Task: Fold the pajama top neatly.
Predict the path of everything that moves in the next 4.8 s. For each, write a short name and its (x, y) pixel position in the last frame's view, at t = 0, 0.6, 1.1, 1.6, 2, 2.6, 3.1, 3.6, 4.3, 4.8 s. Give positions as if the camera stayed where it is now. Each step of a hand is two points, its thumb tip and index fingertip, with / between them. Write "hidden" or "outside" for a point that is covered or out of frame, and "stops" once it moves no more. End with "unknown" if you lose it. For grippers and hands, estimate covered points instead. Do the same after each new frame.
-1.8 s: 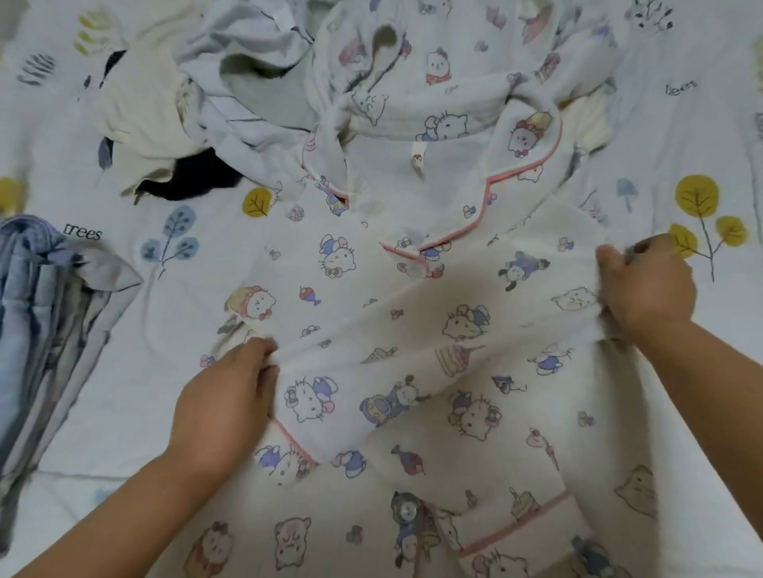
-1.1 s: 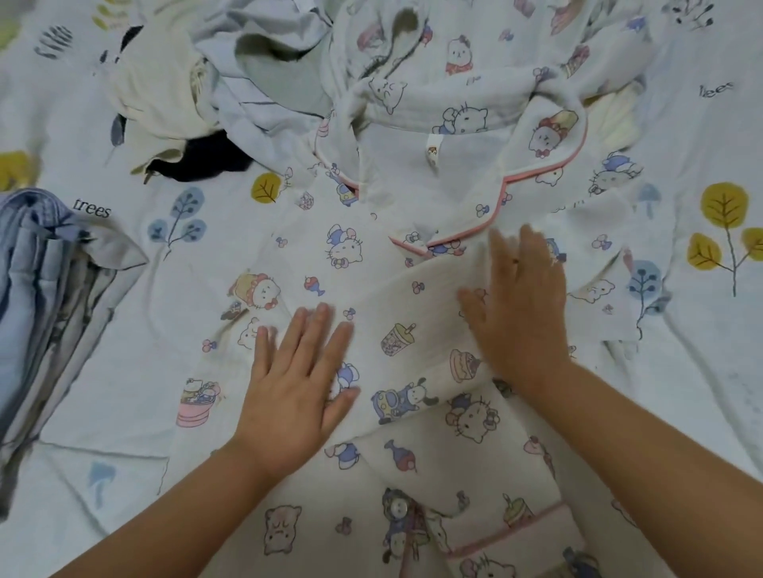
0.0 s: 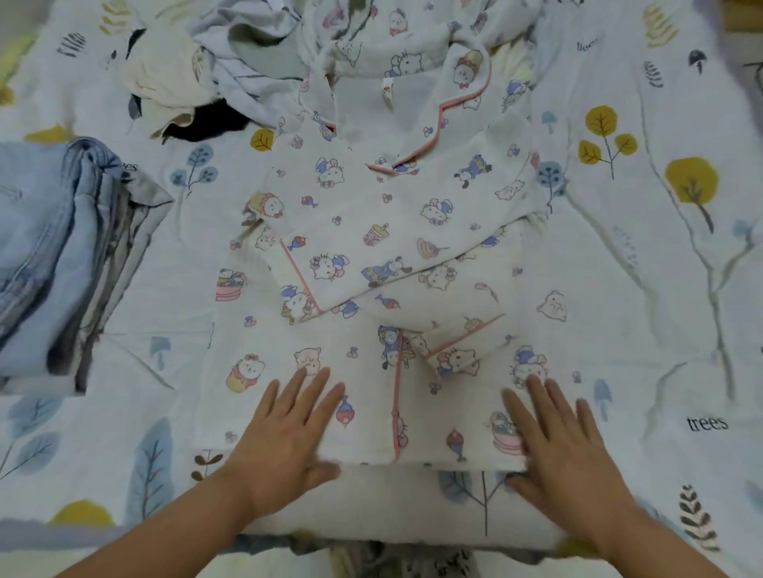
cartoon-patterned pajama top: (387, 272) (387, 270) (423, 186) (415, 194) (402, 188) (397, 241) (393, 270) (396, 267) (395, 270) (393, 263)
left hand: (338, 484)/(332, 388) (313, 427)/(323, 402) (321, 164)/(329, 171) (332, 113)/(317, 101) (273, 190)/(223, 181) (252, 226)/(234, 221) (271, 193)/(222, 164) (289, 154)/(273, 130) (342, 139)/(329, 127) (351, 174)/(337, 139)
right hand: (510, 511)/(512, 405) (554, 459)/(527, 411) (578, 201)/(547, 190) (510, 104)/(531, 81) (497, 187)/(532, 179) (531, 241)/(540, 246) (522, 221)/(538, 230) (513, 169)/(545, 143) (480, 142)/(498, 125) (434, 195)/(456, 165)

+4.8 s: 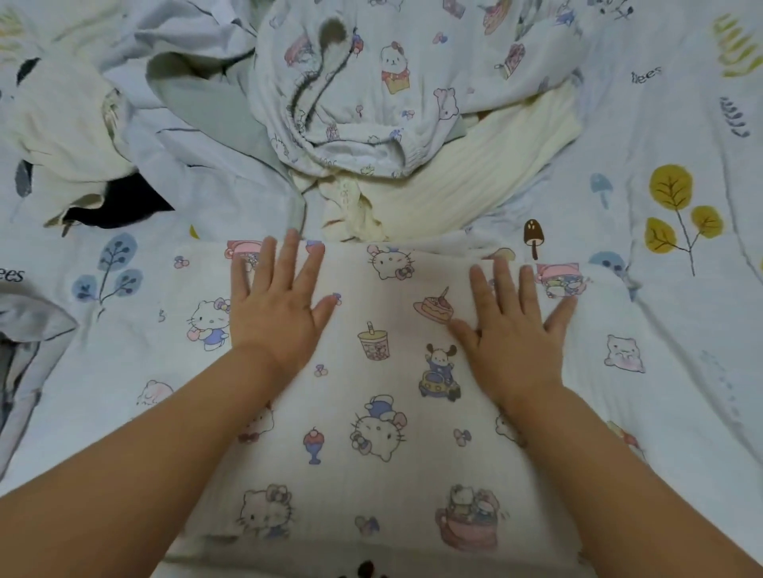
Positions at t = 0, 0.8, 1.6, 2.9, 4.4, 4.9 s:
cartoon-patterned pajama top: (393, 381) (387, 390) (272, 374) (260, 389) outside hidden
left hand: (333, 286)/(311, 233) (418, 463)/(392, 402) (121, 289)/(214, 307) (211, 411)/(188, 348) outside unknown
right hand: (452, 312)/(479, 262) (603, 490)/(639, 474) (221, 454)/(225, 404) (256, 435)/(295, 378) unknown

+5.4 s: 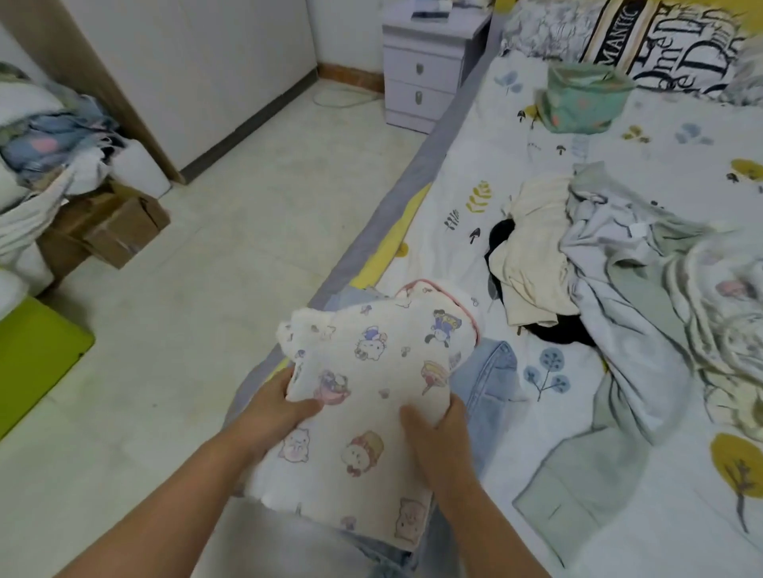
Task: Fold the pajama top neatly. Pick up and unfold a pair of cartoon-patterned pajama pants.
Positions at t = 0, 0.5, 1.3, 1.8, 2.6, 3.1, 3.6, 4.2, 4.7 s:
cartoon-patterned pajama top: (364, 411) (379, 415) (385, 417) (389, 377) (389, 377) (389, 377) hidden hidden hidden
cartoon-patterned pajama pants: (721, 304) (721, 304) (721, 304) (721, 304) (721, 304) (721, 304) (721, 304) outside outside
left hand: (328, 400)/(327, 374) (348, 357)/(329, 329) (370, 396)/(363, 364) (368, 403)/(361, 411) outside outside outside (760, 321)/(751, 327) outside
right hand: (400, 406)/(429, 386) (422, 375)/(449, 365) (362, 473)/(408, 426) (410, 440)/(419, 413) outside outside outside outside unknown

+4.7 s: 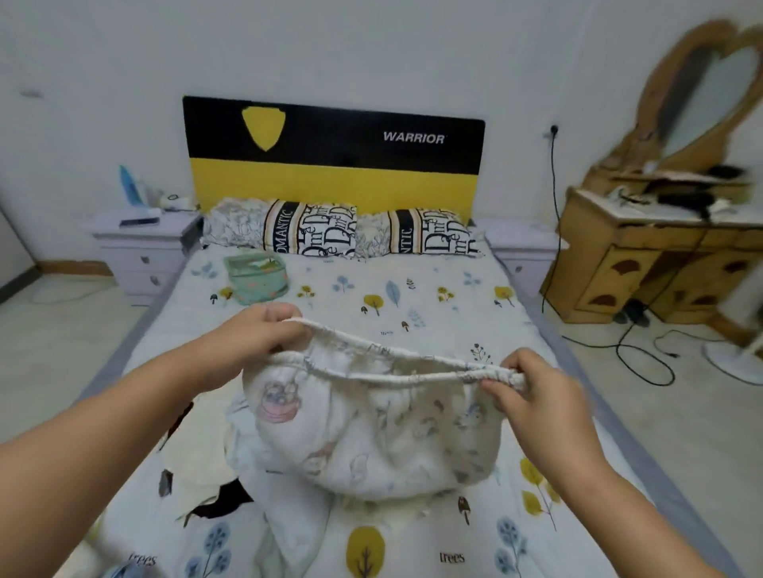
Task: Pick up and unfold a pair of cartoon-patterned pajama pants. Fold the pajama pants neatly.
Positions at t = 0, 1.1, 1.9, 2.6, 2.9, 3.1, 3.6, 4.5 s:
cartoon-patterned pajama pants: (376, 423) (455, 462) outside outside outside outside outside outside
left hand: (313, 336)/(297, 342) outside (560, 375)/(557, 342) (612, 487)/(619, 499) (588, 497)/(569, 493) (550, 474)/(543, 475) (591, 507)/(583, 470) (440, 558)/(444, 549)

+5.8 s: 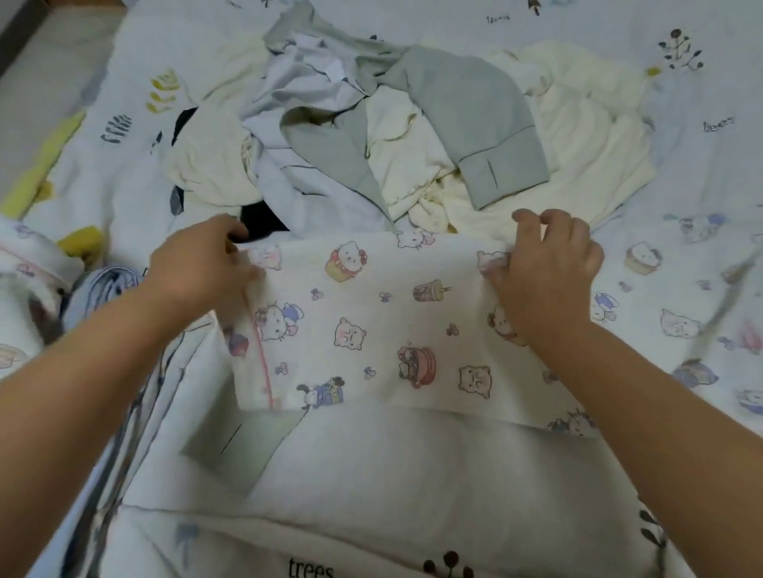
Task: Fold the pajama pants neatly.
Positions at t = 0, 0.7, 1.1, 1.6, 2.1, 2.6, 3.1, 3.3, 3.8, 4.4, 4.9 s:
cartoon-patterned pajama pants: (560, 346) (581, 372) (622, 388) (622, 388) (646, 424) (562, 388) (551, 408) (530, 400) (518, 419) stops
left hand: (259, 264)/(243, 237) (247, 313)/(214, 278) (341, 368)/(331, 335) (526, 568)/(550, 531) outside (434, 568)/(408, 561) (267, 521)/(264, 540) (179, 561)/(152, 575) (352, 468)/(355, 438) (564, 540)/(568, 515) outside
right hand: (500, 265)/(523, 221) (382, 421)/(394, 397) (487, 398)/(483, 365) outside/(568, 521) outside (651, 470)/(675, 410) (672, 457)/(700, 497) (548, 476)/(554, 441) outside (675, 569)/(648, 545) outside

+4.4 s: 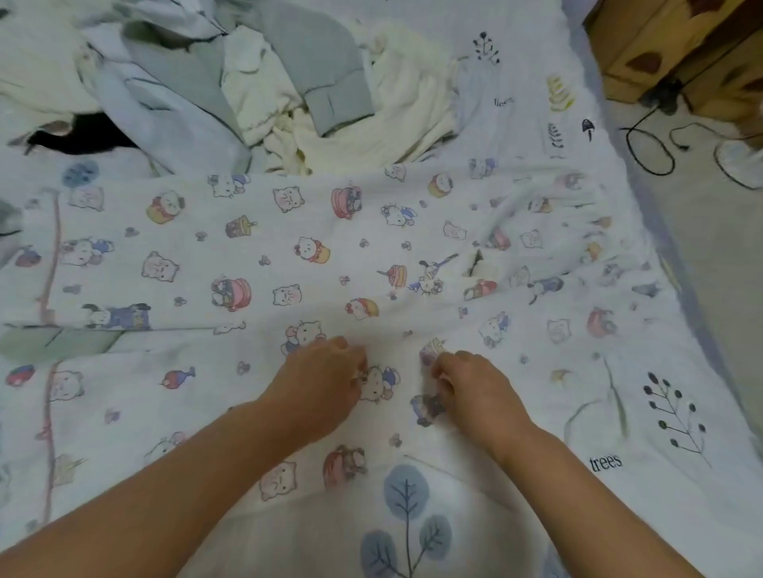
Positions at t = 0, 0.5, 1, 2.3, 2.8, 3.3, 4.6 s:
cartoon-patterned pajama pants: (340, 316) (340, 316) (389, 289) (445, 261) (452, 253) (462, 249) (385, 236)
left hand: (361, 360)/(370, 350) (524, 377)/(517, 350) (506, 325)/(517, 326) (431, 190)/(434, 183) (509, 231)/(521, 200) (449, 220)/(453, 211) (149, 173)/(142, 167)
right hand: (440, 376)/(428, 369) (564, 364)/(556, 319) (595, 297)/(593, 296) (605, 200)/(624, 211) (580, 216)/(599, 184) (573, 223)/(571, 224) (406, 162)/(405, 177)

